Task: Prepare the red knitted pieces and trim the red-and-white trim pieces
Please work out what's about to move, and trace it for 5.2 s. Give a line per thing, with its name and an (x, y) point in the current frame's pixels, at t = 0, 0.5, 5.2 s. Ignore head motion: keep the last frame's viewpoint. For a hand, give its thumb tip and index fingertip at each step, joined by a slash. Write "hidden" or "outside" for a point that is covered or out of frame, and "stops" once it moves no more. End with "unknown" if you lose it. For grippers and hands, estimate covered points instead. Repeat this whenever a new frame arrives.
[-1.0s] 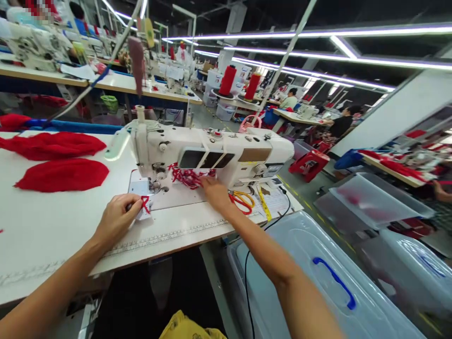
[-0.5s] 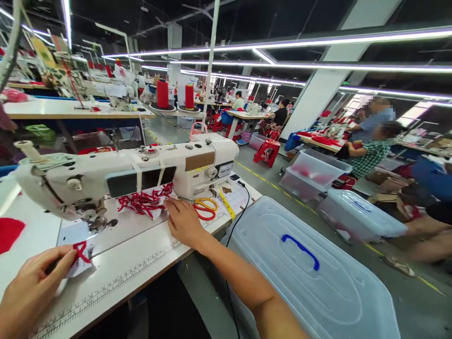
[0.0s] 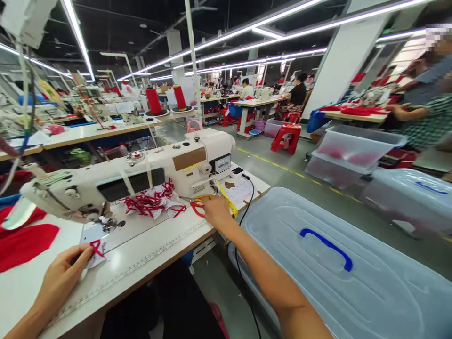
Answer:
white lace piece with red ribbon cross: (96, 252) (97, 253) (51, 271)
left hand: (93, 249)/(94, 251) (97, 247)/(96, 255) outside
right hand: (209, 207)/(206, 206) (218, 205)/(216, 203) unknown

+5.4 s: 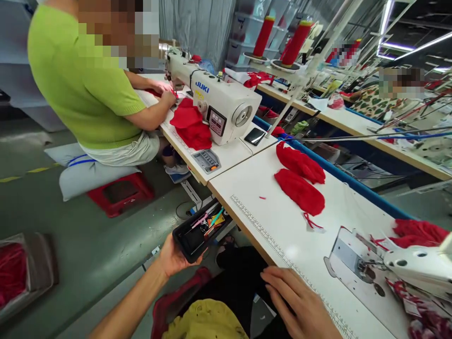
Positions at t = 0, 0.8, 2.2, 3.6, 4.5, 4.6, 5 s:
white lace piece with red ribbon cross: (312, 224) (312, 224) (312, 224) (377, 308) (386, 301) stops
small thread snips: hidden hidden (364, 307) (418, 319) (404, 312) (400, 310) (395, 308)
left hand: (184, 231)/(197, 233) (179, 237)/(192, 241) (242, 221)/(245, 227) (389, 311)/(377, 307) (425, 309)/(375, 294) (430, 310)/(376, 294) (429, 310)/(376, 296)
right hand: (273, 286)/(259, 273) (219, 240)/(212, 236) (348, 292)/(343, 292) (395, 297)/(378, 295) (416, 321)/(404, 317) (411, 317)/(400, 316) (408, 317)/(400, 320)

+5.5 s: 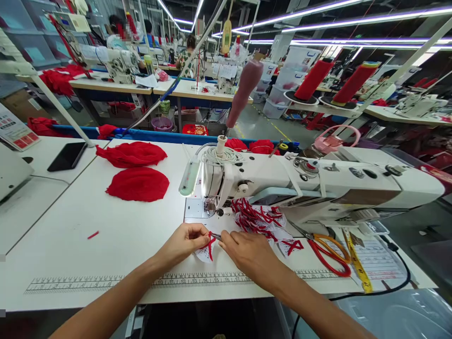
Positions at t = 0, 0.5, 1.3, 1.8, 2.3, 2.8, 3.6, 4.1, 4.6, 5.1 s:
small thread snips: (218, 237) (218, 239) (231, 237) (224, 233) (224, 232) (224, 233) (224, 230) (224, 230) (223, 233) (228, 230)
left hand: (215, 237)/(208, 243) (216, 240)/(209, 245) (217, 239)/(210, 245) (212, 236)/(210, 238) (211, 235)/(211, 241) (213, 229)/(208, 238) (214, 227)/(208, 233) (217, 231)/(210, 238) (211, 230)/(207, 236) (211, 232)/(205, 239)
right hand: (223, 241)/(228, 244) (236, 241)/(228, 243) (221, 240)/(223, 234) (216, 235)/(228, 244) (216, 236)/(224, 244) (214, 235)/(221, 242) (213, 234)/(215, 238) (216, 233)/(218, 239) (214, 235)/(219, 241) (215, 231)/(222, 240)

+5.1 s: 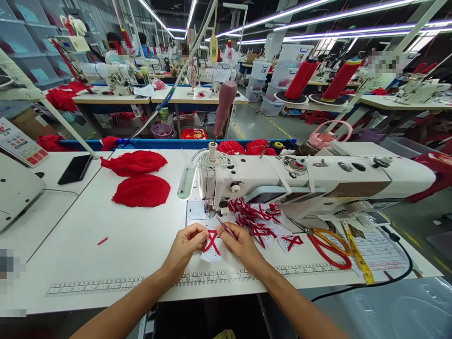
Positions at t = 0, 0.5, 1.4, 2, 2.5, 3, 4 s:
white lace piece with red ribbon cross: (211, 245) (212, 245) (206, 239) stops
small thread snips: (227, 230) (226, 233) (269, 250) (245, 257) (215, 246) (218, 247) (218, 249)
left hand: (211, 232)/(206, 240) (211, 231)/(207, 240) (205, 226)/(202, 236) (201, 241)/(208, 232) stops
right hand: (215, 231)/(222, 240) (212, 238)/(219, 240) (256, 248)/(254, 241) (244, 255)/(237, 249) (223, 242)/(207, 227) (227, 241)/(211, 227) (227, 244)/(211, 233)

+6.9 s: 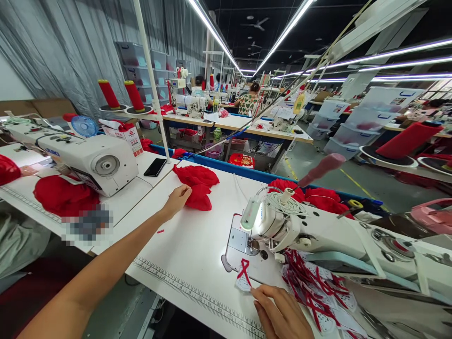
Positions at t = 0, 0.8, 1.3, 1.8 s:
red oval knitted piece: (197, 196) (165, 174) (178, 173) (194, 187)
red oval knitted piece: hidden (188, 200) (190, 206) (192, 217)
left hand: (192, 189)/(190, 194) (163, 172)/(163, 175) (178, 157)/(180, 161) (193, 181)/(194, 184)
right hand: (261, 304)/(252, 292) (197, 221)/(197, 207) (206, 225)/(201, 226) (210, 227)/(205, 229)

